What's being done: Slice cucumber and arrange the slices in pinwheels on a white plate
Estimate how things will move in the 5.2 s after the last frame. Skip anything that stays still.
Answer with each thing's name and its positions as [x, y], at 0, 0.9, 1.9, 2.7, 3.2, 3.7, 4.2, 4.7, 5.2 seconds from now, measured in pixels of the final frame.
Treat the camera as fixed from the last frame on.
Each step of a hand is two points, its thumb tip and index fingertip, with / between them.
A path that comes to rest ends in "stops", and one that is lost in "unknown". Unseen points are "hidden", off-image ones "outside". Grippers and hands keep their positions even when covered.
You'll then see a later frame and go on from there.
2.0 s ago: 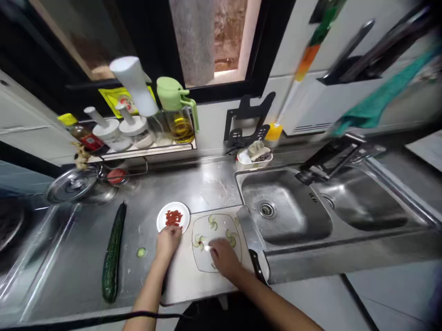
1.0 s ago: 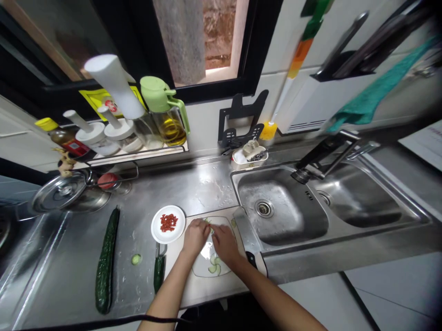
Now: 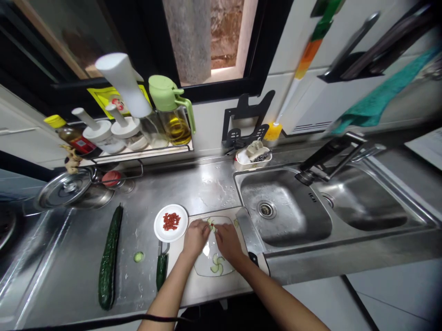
left hand: [206, 226]/[210, 227] [171, 226]/[172, 227] [172, 226]/[173, 229] [170, 233]/[172, 231] [170, 234]/[172, 232] [188, 240]/[190, 240] [227, 243]/[230, 245] [229, 240]/[232, 241] [229, 240]/[233, 242]
right hand: [219, 233]/[214, 227] [219, 243]/[214, 240] [226, 245]/[221, 242] [230, 246]/[224, 244] [230, 246]/[224, 243] [240, 246]/[235, 243] stops

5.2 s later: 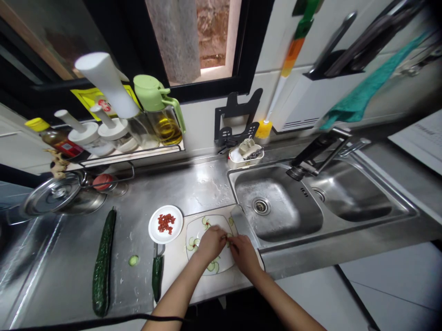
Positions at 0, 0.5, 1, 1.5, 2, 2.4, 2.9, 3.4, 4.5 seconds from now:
red goji berry: hidden hidden hidden [161, 233] [166, 239] [185, 242] [212, 264] stops
left hand: [224, 238]/[228, 239] [213, 238]/[217, 235] [158, 237]/[159, 235] [158, 234]/[159, 232] [162, 240]/[163, 242] [183, 245]/[186, 246] [210, 263]/[213, 267] stops
right hand: [234, 244]/[227, 241] [234, 244]/[228, 243] [226, 246]/[222, 248] [226, 248]/[221, 249] [225, 248]/[221, 251] [224, 250]/[220, 252] [222, 264]/[218, 266] stops

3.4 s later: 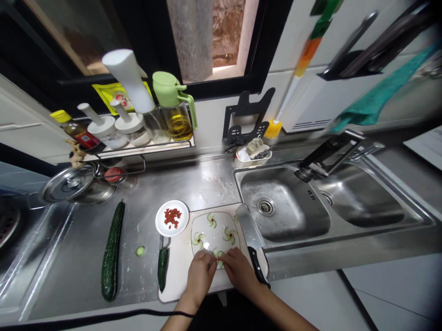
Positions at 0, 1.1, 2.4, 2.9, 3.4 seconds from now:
left hand: [214, 259]/[217, 261] [212, 260]/[216, 260] [201, 255]/[197, 246] [199, 255]/[193, 245] [197, 254]/[192, 245]
right hand: [226, 262]/[220, 262] [227, 261]/[221, 260] [238, 245]/[238, 239] [231, 248]/[228, 234] [230, 245]/[228, 235]

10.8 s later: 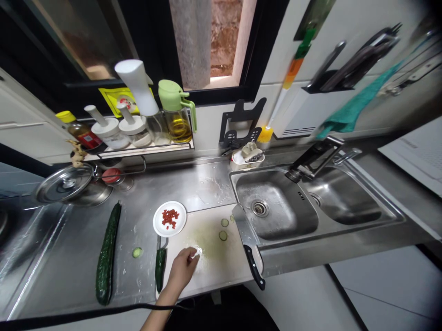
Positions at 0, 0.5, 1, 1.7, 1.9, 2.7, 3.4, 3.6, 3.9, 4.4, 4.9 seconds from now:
empty white square plate: hidden hidden [312, 258] [210, 192] stops
black-handled kitchen knife: [247, 242] [247, 242] [247, 242] [247, 242] [247, 242] [247, 242] [247, 242] [244, 232] [245, 230] [223, 245] [220, 239]
short cut cucumber piece: [160, 268] [160, 268] [160, 268] [160, 268] [160, 268] [160, 268] [163, 258] [162, 258] [171, 257] [209, 251] [209, 250]
left hand: [197, 255]/[196, 256] [197, 255]/[196, 255] [196, 254]/[196, 256] [195, 253]/[197, 254] [195, 253]/[196, 255] [194, 251]/[196, 255] [169, 253]/[160, 249] [169, 254]/[159, 251] [175, 254]/[170, 249] [208, 252]/[210, 242] [209, 251]/[209, 242]

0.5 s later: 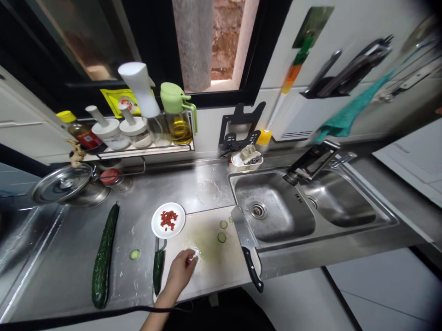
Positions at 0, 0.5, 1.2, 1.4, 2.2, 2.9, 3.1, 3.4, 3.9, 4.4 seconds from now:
empty white square plate: hidden [309, 260] [209, 193] stops
black-handled kitchen knife: [245, 243] [245, 243] [245, 243] [245, 243] [245, 243] [245, 243] [242, 234] [244, 232] [222, 247] [218, 241]
short cut cucumber piece: [158, 270] [158, 270] [158, 270] [158, 270] [158, 270] [161, 260] [160, 260] [169, 259] [207, 253] [207, 252]
left hand: [195, 256]/[195, 257] [195, 256]/[194, 258] [194, 254]/[195, 256] [193, 254]/[195, 256] [193, 253]/[195, 256] [167, 255]/[158, 251] [167, 256]/[157, 252] [174, 256]/[168, 250] [207, 253]/[209, 243] [208, 253]/[208, 243]

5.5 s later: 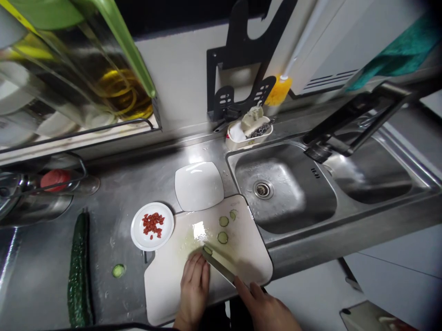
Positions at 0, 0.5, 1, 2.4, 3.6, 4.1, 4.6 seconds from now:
black-handled kitchen knife: [221, 268] [222, 267] [220, 265] [214, 253] [223, 268] [222, 267] [217, 259]
right hand: [260, 306]/[233, 280] [262, 308]/[234, 281] [261, 305]/[234, 282] [246, 286]/[228, 279] [262, 304]/[236, 285] [259, 298]/[238, 289] [250, 288]/[234, 283]

